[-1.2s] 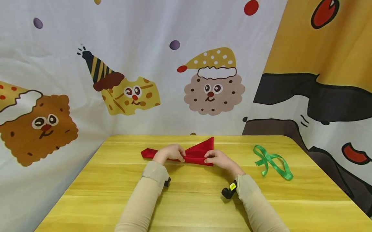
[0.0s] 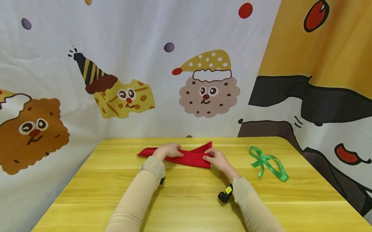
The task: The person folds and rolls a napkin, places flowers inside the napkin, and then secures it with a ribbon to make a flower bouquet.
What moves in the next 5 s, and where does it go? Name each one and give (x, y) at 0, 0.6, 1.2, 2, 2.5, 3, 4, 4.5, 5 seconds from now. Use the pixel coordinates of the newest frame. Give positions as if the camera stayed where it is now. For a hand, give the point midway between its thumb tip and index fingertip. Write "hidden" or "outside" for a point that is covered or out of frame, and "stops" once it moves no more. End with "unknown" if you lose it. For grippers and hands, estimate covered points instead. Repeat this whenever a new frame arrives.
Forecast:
left hand: (183, 155) (184, 154) (182, 154) (186, 157) (187, 159) (187, 160) (188, 162) (188, 163) (187, 159)
right hand: (205, 157) (207, 158) (208, 160) (209, 159) (208, 155) (205, 161) (207, 166) (208, 163) (209, 159)

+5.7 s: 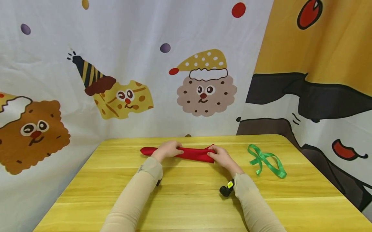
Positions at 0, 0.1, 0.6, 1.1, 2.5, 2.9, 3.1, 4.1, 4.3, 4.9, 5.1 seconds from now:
left hand: (183, 153) (184, 152) (187, 148) (192, 154) (193, 157) (194, 157) (194, 157) (195, 152) (195, 151) (198, 158) (198, 160)

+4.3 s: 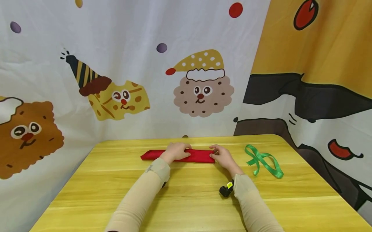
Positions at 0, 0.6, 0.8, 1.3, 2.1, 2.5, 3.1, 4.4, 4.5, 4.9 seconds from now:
red satin napkin: (187, 157) (188, 156) (189, 156) (182, 158) (179, 163) (180, 166) (182, 169) stops
left hand: (192, 152) (195, 159) (195, 161) (194, 165) (186, 179) (183, 183) unknown
right hand: (211, 151) (209, 154) (209, 154) (208, 162) (199, 183) (192, 191) (192, 198) (191, 199) (193, 194) (212, 173)

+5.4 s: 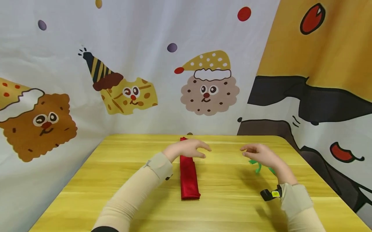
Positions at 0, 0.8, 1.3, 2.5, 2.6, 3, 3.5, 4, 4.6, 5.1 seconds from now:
green satin ribbon: (260, 166) (265, 159) (261, 157) (246, 163) (244, 162) (242, 164) (242, 163) (230, 149) (214, 145) (206, 147)
left hand: (210, 155) (237, 145) (244, 150) (242, 152) (241, 151) (239, 151) (233, 155) (221, 151) (201, 147) (184, 154)
right hand: (243, 153) (266, 154) (265, 161) (244, 160) (242, 159) (237, 155) (236, 153) (235, 147) (226, 145) (222, 144)

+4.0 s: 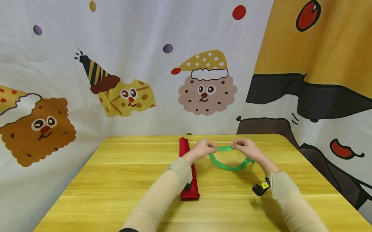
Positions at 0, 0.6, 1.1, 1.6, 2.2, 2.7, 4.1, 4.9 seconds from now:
green satin ribbon: (226, 150) (211, 145) (203, 147) (193, 148) (186, 149) (183, 150) (187, 162) (179, 161)
left hand: (219, 151) (199, 147) (182, 154) (168, 153) (146, 153) (139, 154) (140, 168) (127, 164)
right hand: (233, 146) (225, 145) (220, 144) (217, 145) (222, 147) (228, 148) (230, 151) (228, 152)

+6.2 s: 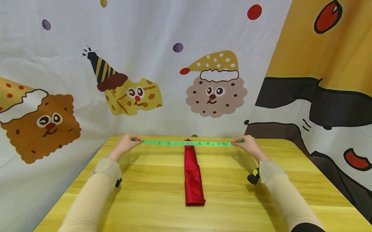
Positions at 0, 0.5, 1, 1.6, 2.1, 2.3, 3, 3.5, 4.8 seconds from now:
green satin ribbon: (187, 143) (189, 136) (188, 134) (188, 136) (188, 137) (188, 136) (189, 138) (188, 139) (184, 141)
left hand: (142, 141) (147, 133) (148, 133) (151, 135) (152, 136) (152, 136) (153, 138) (148, 142) (143, 143)
right hand: (234, 144) (232, 138) (229, 136) (227, 137) (227, 138) (227, 137) (228, 139) (230, 141) (226, 140)

